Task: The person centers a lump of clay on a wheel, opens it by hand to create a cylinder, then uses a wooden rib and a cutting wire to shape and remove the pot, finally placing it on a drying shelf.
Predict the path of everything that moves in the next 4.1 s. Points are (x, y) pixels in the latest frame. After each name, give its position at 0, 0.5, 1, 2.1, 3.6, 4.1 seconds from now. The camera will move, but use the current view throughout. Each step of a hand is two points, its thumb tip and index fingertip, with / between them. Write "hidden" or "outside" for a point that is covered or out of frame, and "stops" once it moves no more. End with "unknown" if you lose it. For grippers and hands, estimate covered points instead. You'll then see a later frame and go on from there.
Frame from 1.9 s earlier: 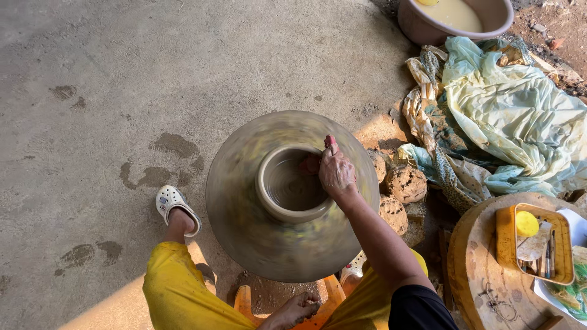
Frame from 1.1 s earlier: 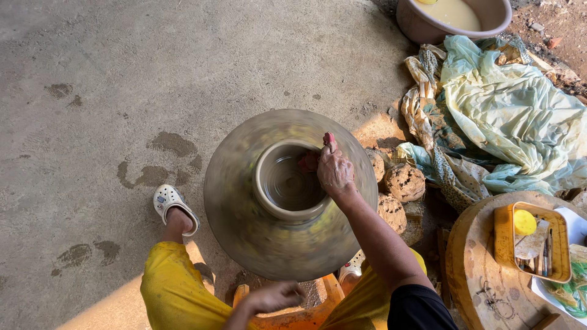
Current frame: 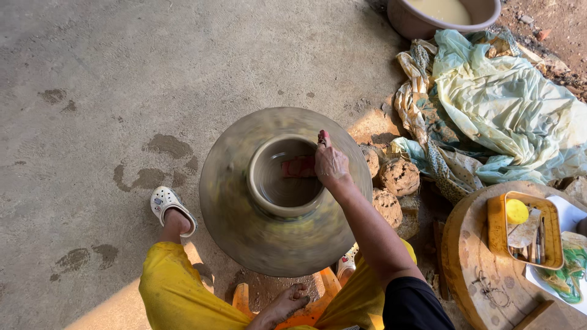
round pottery wheel: (286, 192) (286, 192) (286, 192) (286, 192) (270, 166) (272, 183)
wet clay pot: (288, 176) (289, 177) (287, 175) (273, 164) stops
small red cloth: (303, 166) (303, 170) (302, 167) (456, 192) (381, 275) hidden
flat wooden rib: hidden hidden hidden (438, 307) hidden (334, 168)
left hand: (308, 295)/(304, 284) (308, 295)/(304, 284) (308, 298)/(304, 288) (286, 293)/(285, 277) (210, 213)/(201, 209) (222, 215)/(217, 206)
right hand: (323, 155)/(325, 135) (324, 160)/(325, 146) (325, 156)/(325, 134) (463, 198)/(488, 187) outside (335, 174)/(339, 156)

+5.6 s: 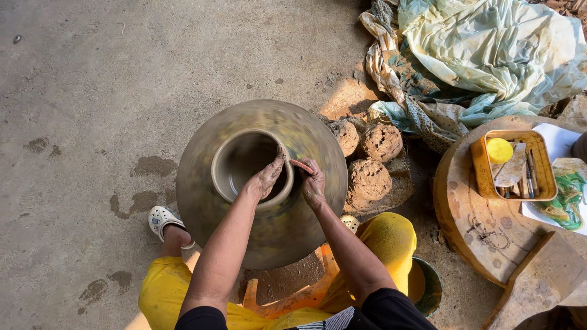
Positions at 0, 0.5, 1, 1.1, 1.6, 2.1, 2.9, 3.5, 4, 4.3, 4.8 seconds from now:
left hand: (279, 150)/(284, 157) (279, 150)/(282, 155) (278, 150)/(281, 156) (278, 150)/(281, 156) (279, 149)/(280, 154) (277, 147)/(279, 154) (278, 149)/(282, 152) (281, 148)/(286, 154) (281, 149)/(293, 158) (281, 148)/(291, 168) (284, 150)/(297, 168)

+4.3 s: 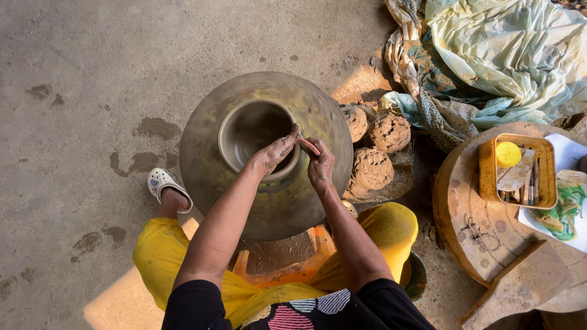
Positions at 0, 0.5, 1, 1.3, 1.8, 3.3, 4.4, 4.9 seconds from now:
wet clay pot: (260, 140) (255, 142) (255, 142) (271, 142) stops
flat wooden rib: (309, 146) (310, 149) (309, 151) (311, 153) (314, 156) stops
left hand: (295, 127)/(301, 150) (298, 129)/(307, 151) (298, 131)/(303, 154) (286, 133)/(280, 136) (196, 189)/(199, 193) (301, 250)/(302, 248) stops

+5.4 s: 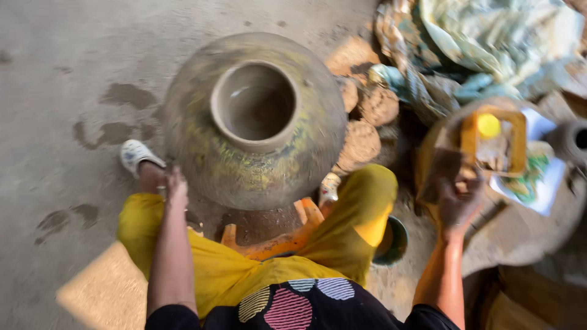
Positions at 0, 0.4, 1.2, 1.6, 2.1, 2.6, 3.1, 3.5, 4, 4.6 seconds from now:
round pottery wheel: (255, 121) (226, 103) (253, 109) (261, 106) (204, 116) (234, 132) stops
flat wooden rib: (442, 174) (379, 225) hidden hidden (373, 225) (373, 225) (373, 225) hidden hidden hidden
thin cutting wire: (443, 198) (443, 198) (443, 198) (443, 198) (443, 198) (443, 198) (463, 180) (359, 209) (241, 210) (213, 212)
left hand: (172, 161)/(169, 160) (180, 162)/(172, 164) (216, 197)/(203, 195) (246, 206)/(236, 197) (255, 222)/(253, 214) (260, 232)/(262, 219) (261, 226)/(262, 208) (289, 153)/(286, 116) (223, 170)/(225, 151) (224, 190)/(220, 185)
right hand: (439, 181)/(461, 168) (380, 216)/(385, 214) (367, 114)/(365, 107) (383, 121)/(383, 114) (493, 198)/(494, 192) (438, 194)/(437, 190) (435, 168)/(431, 168) (330, 156)/(324, 141) (296, 187)/(278, 175) (240, 185)/(234, 184)

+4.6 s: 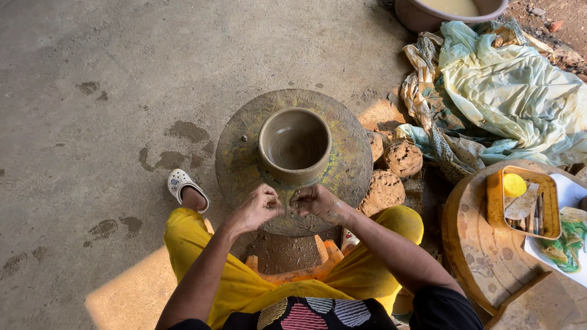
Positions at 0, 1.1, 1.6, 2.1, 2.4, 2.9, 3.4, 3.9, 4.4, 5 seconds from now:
thin cutting wire: (288, 205) (293, 144) (293, 145) (291, 93) (303, 112) (319, 141) (333, 164) (300, 189) (344, 217) (483, 243)
left hand: (280, 209)/(277, 204) (229, 153)/(238, 147) (218, 145)/(237, 136) (238, 106)/(248, 101) (239, 124)/(252, 117) (246, 169)/(250, 164) (257, 185)/(255, 181) (267, 224)/(268, 208) (332, 230)/(346, 206) (460, 250)/(476, 240)
right hand: (295, 205)/(290, 204) (381, 138)/(375, 135) (383, 155)/(369, 150) (353, 107)/(339, 95) (330, 123)/(318, 114) (331, 145)/(329, 144) (335, 167)/(328, 163) (340, 194)/(328, 187) (339, 230)/(333, 203) (481, 266)/(487, 237)

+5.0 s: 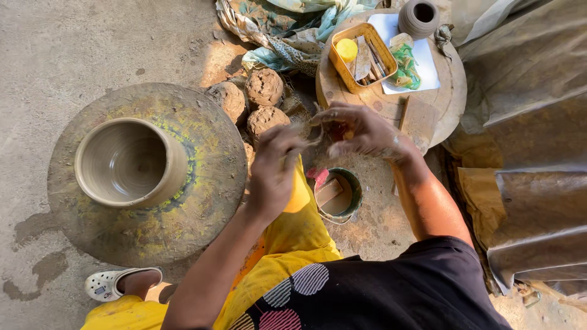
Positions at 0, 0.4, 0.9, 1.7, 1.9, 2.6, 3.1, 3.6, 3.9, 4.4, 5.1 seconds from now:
wet clay pot: (128, 164) (128, 164) (128, 164) (134, 166) (136, 167) (134, 169) (136, 154) (146, 162) (126, 182) outside outside
thin cutting wire: (312, 133) (376, 129) (386, 130) (386, 130) (386, 130) (386, 130) (386, 130) (386, 130) (386, 130) hidden hidden
left hand: (301, 152)/(302, 137) (341, 141)/(345, 116) (114, 188)/(98, 169) (177, 201)/(111, 210) (177, 198)/(112, 211) (175, 197)/(114, 210) (153, 202)/(122, 205) (61, 189)/(97, 158) (45, 221)/(73, 180) outside outside
right hand: (329, 151)/(318, 123) (370, 123)/(369, 118) (405, 97)/(406, 98) (192, 188)/(184, 138) (191, 187)/(179, 139) (186, 189)/(174, 142) (182, 152)/(168, 156) unknown

